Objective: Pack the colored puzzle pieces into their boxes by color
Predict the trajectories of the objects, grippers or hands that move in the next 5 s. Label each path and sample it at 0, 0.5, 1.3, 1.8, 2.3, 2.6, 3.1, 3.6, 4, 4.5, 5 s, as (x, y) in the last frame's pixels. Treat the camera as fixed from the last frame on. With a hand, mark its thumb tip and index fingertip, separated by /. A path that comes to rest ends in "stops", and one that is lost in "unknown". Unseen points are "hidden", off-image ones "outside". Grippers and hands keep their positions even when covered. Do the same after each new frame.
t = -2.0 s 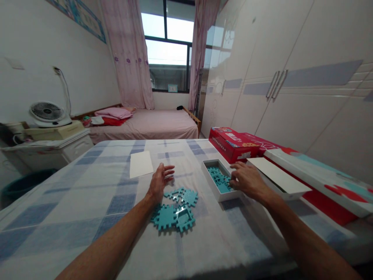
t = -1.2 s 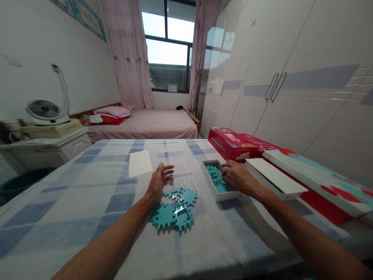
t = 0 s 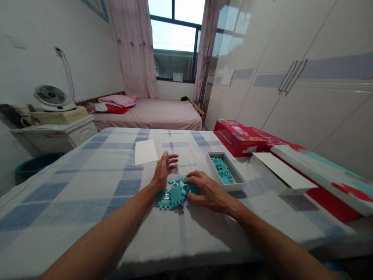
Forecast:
teal puzzle piece with square window: (191, 187) (218, 167) hidden hidden hidden hidden hidden hidden hidden hidden hidden
pair of teal puzzle pieces: (179, 183) (179, 183) (180, 187) (199, 171) (233, 156) (223, 165) (222, 170) (220, 163) (221, 160) (218, 164) (219, 165)
right hand: (189, 195)/(184, 185) (211, 169)/(206, 162) (179, 203)/(174, 182) (200, 177)/(196, 163) (228, 158)/(230, 151) (224, 164)/(226, 160) (227, 170)/(226, 171) (224, 157)/(221, 156) (230, 153)/(228, 150) (219, 162)/(219, 156) (175, 203)/(170, 189)

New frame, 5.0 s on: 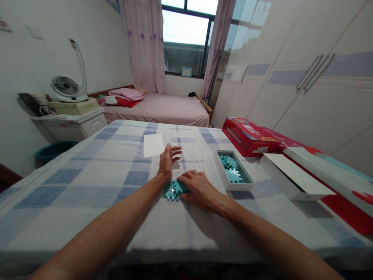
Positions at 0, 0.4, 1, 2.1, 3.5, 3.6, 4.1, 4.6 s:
pair of teal puzzle pieces: (174, 190) (171, 192) (232, 162) (232, 169) stops
left hand: (169, 143)/(180, 148) (166, 141)/(177, 147) (171, 142)/(180, 149) (173, 144)/(182, 150) (165, 152)/(155, 144) (165, 152)/(157, 145) (160, 148)/(153, 146) (153, 146)/(154, 144)
right hand: (182, 197)/(177, 183) (173, 200)/(169, 185) (230, 164)/(230, 153) (236, 171)/(237, 171) (248, 163)/(242, 161) stops

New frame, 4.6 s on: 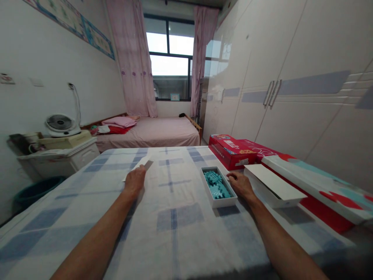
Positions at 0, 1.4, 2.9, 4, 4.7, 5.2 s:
white lid with red print: (136, 167) (224, 188) (252, 186) stops
small white box: (219, 187) (228, 201) hidden hidden hidden hidden
right hand: (231, 177)/(226, 176) (228, 180)/(225, 172) (252, 176)/(256, 167) (273, 186)/(276, 181) (267, 181)/(274, 175) (187, 174)/(183, 172)

